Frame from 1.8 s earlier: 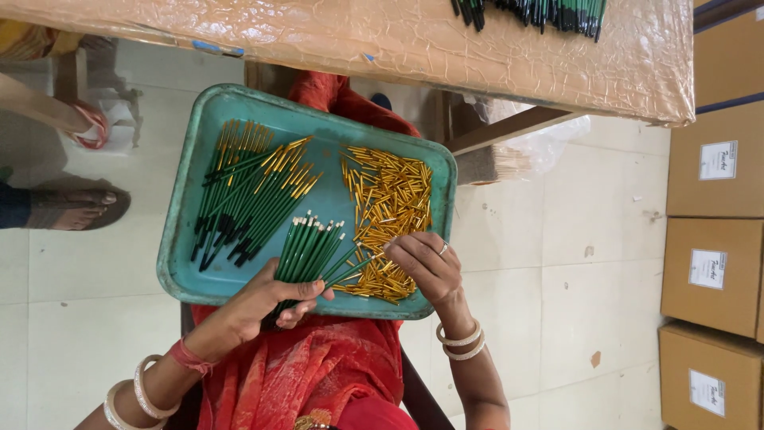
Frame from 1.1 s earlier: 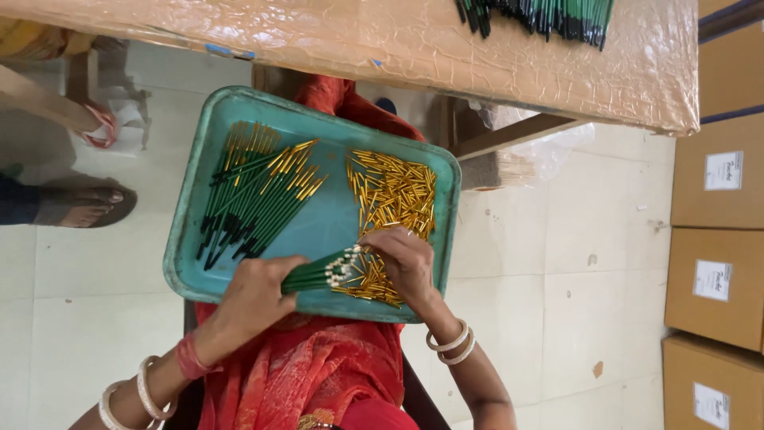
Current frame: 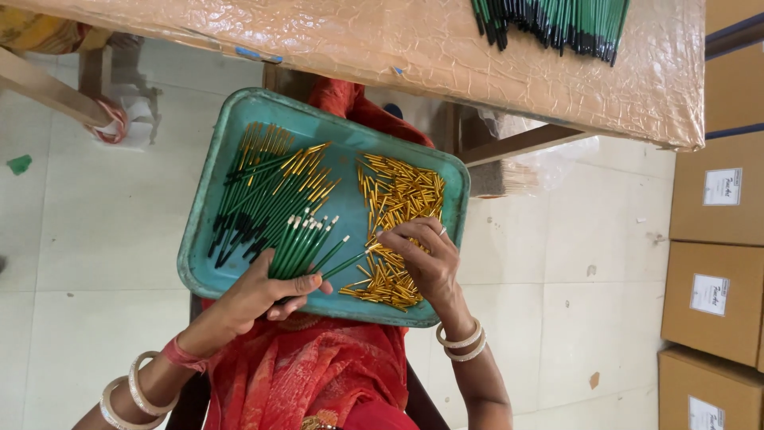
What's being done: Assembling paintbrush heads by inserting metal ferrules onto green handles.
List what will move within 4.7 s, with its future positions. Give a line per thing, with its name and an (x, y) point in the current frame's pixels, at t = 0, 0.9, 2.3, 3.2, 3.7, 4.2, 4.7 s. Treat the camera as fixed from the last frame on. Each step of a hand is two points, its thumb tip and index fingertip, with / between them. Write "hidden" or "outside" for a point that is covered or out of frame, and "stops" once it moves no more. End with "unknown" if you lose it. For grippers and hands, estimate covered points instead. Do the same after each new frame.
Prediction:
bundle of green brush handles: (294, 257) (263, 222) (338, 279) (299, 254) (309, 257) stops
green brush handle: (340, 266) (295, 228) hidden hidden hidden hidden hidden
gold ferrule: (374, 247) (318, 210) hidden hidden hidden hidden hidden
gold ferrule: hidden hidden hidden (396, 230) (395, 238) (390, 250) (385, 248)
left hand: (318, 279)/(316, 289) (285, 237)/(294, 235) (329, 289)/(340, 266) (325, 270)/(322, 275) (330, 276)/(328, 289) (328, 278)/(330, 299) (327, 278)/(325, 291)
right hand: (394, 242)/(383, 233) (380, 239)/(367, 222) (390, 234)/(389, 230) (400, 227)/(395, 224) (398, 232)/(398, 229) (394, 244)/(397, 236) (389, 243)/(392, 240)

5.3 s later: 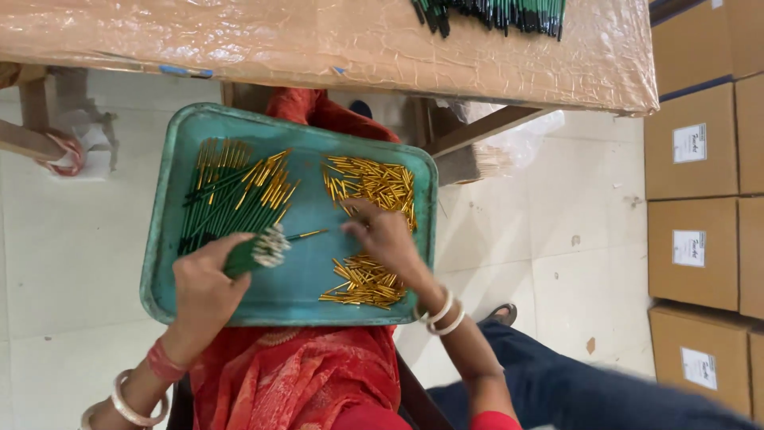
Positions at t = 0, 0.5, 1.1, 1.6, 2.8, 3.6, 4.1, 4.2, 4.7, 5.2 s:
bundle of green brush handles: (251, 253) (284, 263) (286, 264) (295, 279) (259, 257) (282, 258) (271, 258) (255, 247) (264, 254) (286, 264)
green brush handle: hidden hidden (334, 265) (298, 246) (286, 242) hidden hidden hidden hidden hidden
gold ferrule: hidden hidden (367, 237) (332, 223) (314, 237) (314, 237) hidden hidden hidden hidden
green brush handle: hidden hidden hidden hidden (307, 254) (333, 265) (293, 249) (285, 246) (285, 246) hidden
gold ferrule: hidden hidden hidden hidden hidden (369, 240) (312, 240) stops
green brush handle: hidden hidden hidden hidden hidden hidden hidden hidden (312, 249) (336, 265)
left hand: (255, 260)/(260, 237) (304, 281)/(310, 276) (311, 281)/(315, 297) (270, 291)/(272, 258) (289, 266)/(297, 281) (306, 273)/(316, 293) (265, 272)/(259, 239) (257, 265)/(252, 229) (296, 261)/(304, 280) (317, 279)/(323, 294)
right hand: (348, 223)/(345, 206) (381, 215)/(381, 208) (384, 226)/(381, 223) (353, 217)/(348, 214) (371, 199)/(373, 195) (384, 226)/(377, 228) (345, 208)/(334, 192) (349, 210)/(331, 200) (380, 238)/(376, 231) (381, 227)/(376, 225)

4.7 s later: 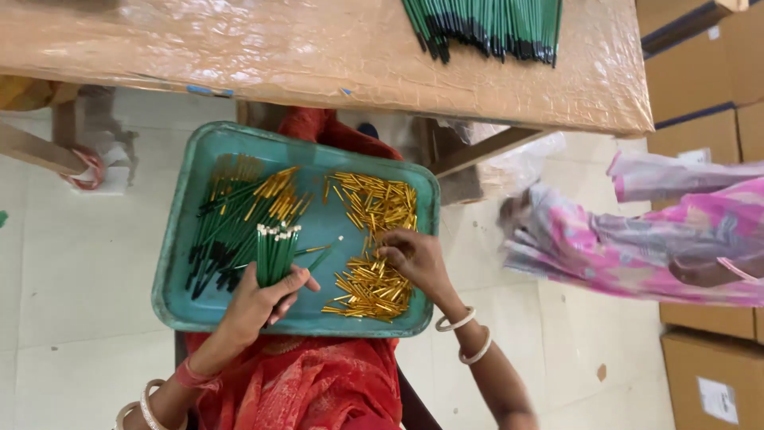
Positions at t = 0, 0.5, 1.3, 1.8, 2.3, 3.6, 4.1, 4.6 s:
bundle of green brush handles: (273, 263) (294, 273) (285, 277) (277, 269) (295, 277) (287, 264) (296, 257) (293, 249)
green brush handle: (320, 258) (342, 274) (297, 252) (241, 271) (241, 271) hidden hidden hidden
gold ferrule: (377, 253) (371, 251) (330, 234) (314, 251) hidden hidden hidden hidden
green brush handle: hidden hidden hidden hidden (325, 274) (306, 255) hidden hidden
gold ferrule: hidden hidden hidden (356, 245) (349, 247) (327, 244) stops
left hand: (303, 271)/(311, 289) (323, 288)/(329, 304) (278, 295)/(279, 261) (298, 283)/(311, 280) (317, 292)/(320, 310) (307, 279)/(315, 274) (315, 273)/(320, 271) (310, 266)/(316, 271)
right hand: (384, 252)/(381, 244) (385, 240)/(380, 238) (348, 244)/(345, 241) (359, 238)/(354, 231) (361, 234)/(360, 229) (369, 228)/(362, 218) (374, 238)/(381, 229) (383, 230)/(380, 220)

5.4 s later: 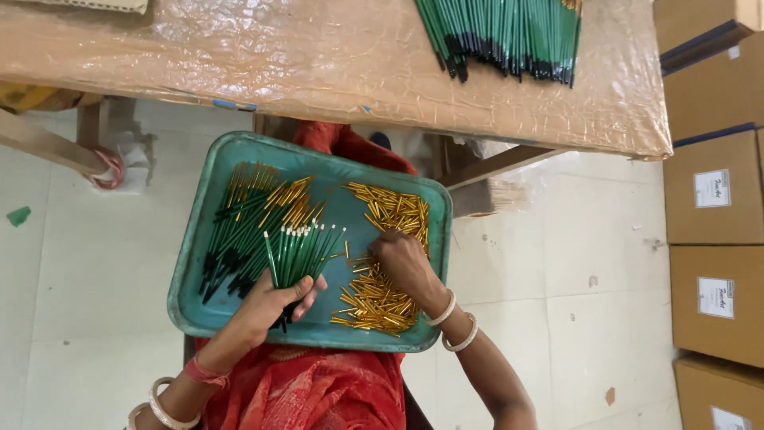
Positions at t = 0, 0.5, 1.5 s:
bundle of green brush handles: (294, 265) (297, 276) (312, 269)
green brush handle: (327, 253) (333, 270) (314, 254)
gold ferrule: hidden (373, 248) (342, 235)
left hand: (313, 275)/(320, 287) (314, 289)/(321, 303) (286, 286)/(290, 270)
right hand: (377, 255)/(374, 248) (372, 249)/(369, 240) (356, 238)/(352, 232)

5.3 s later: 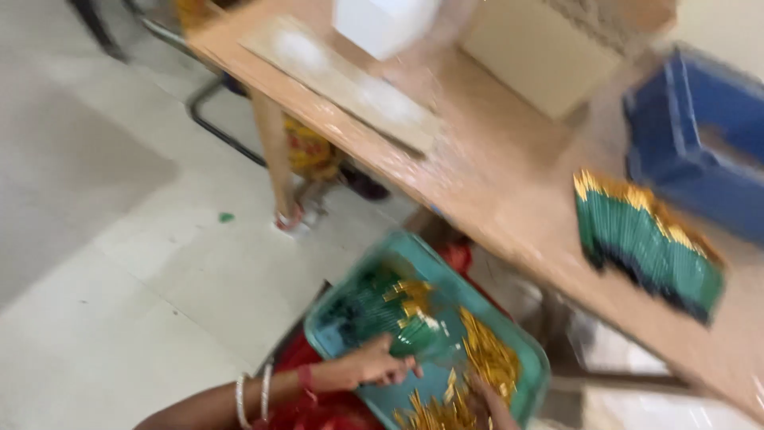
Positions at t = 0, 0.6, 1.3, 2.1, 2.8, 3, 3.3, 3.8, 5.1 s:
bundle of green brush handles: (413, 338) (407, 336) (402, 337) (388, 312) (397, 347) (395, 319) (383, 298) (402, 318) (409, 336)
green brush handle: hidden (439, 360) (431, 365) (412, 330) hidden hidden hidden hidden hidden
gold ferrule: hidden (485, 354) (474, 362) (443, 333) hidden hidden hidden hidden hidden
left hand: (413, 364)/(413, 371) (416, 357)/(411, 375) (408, 357)/(401, 376) (397, 329)/(395, 342) (386, 350)/(397, 339) (374, 331)/(388, 306) (390, 322)/(396, 327) (407, 336)/(412, 344) (413, 357)/(407, 374)

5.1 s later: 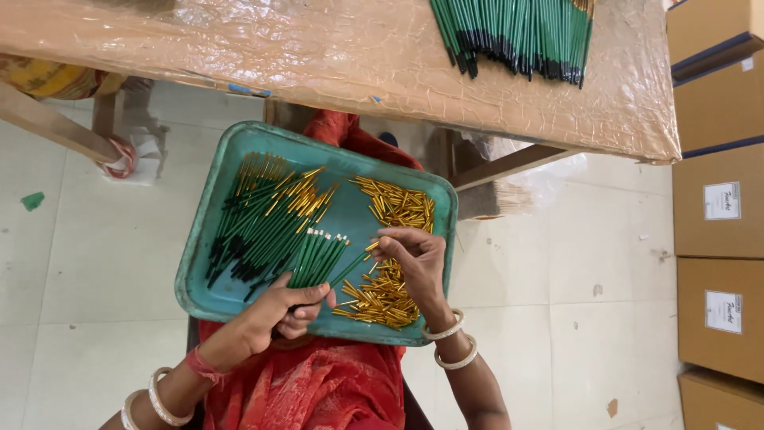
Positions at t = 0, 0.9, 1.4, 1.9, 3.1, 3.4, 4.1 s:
bundle of green brush handles: (310, 268) (279, 250) (319, 255) (324, 269) (317, 274) (316, 271) (294, 256)
green brush handle: (344, 272) (307, 270) hidden hidden hidden hidden hidden
gold ferrule: (372, 246) (344, 251) (344, 251) hidden hidden hidden hidden
green brush handle: hidden hidden hidden (347, 264) (348, 283) (342, 281) (316, 260)
gold ferrule: hidden hidden hidden (388, 248) (383, 261) (372, 261) (338, 251)
left hand: (323, 286)/(325, 303) (265, 265)/(269, 243) (326, 269)/(336, 267) (328, 284)/(335, 291) (322, 291)/(326, 303) (319, 289)/(323, 293) (300, 269)/(304, 284)
right hand: (388, 237)/(384, 230) (397, 248)/(398, 232) (405, 268)/(403, 264) (407, 253)/(404, 240) (394, 250)/(392, 247) (381, 254)/(378, 251) (390, 246)/(386, 237)

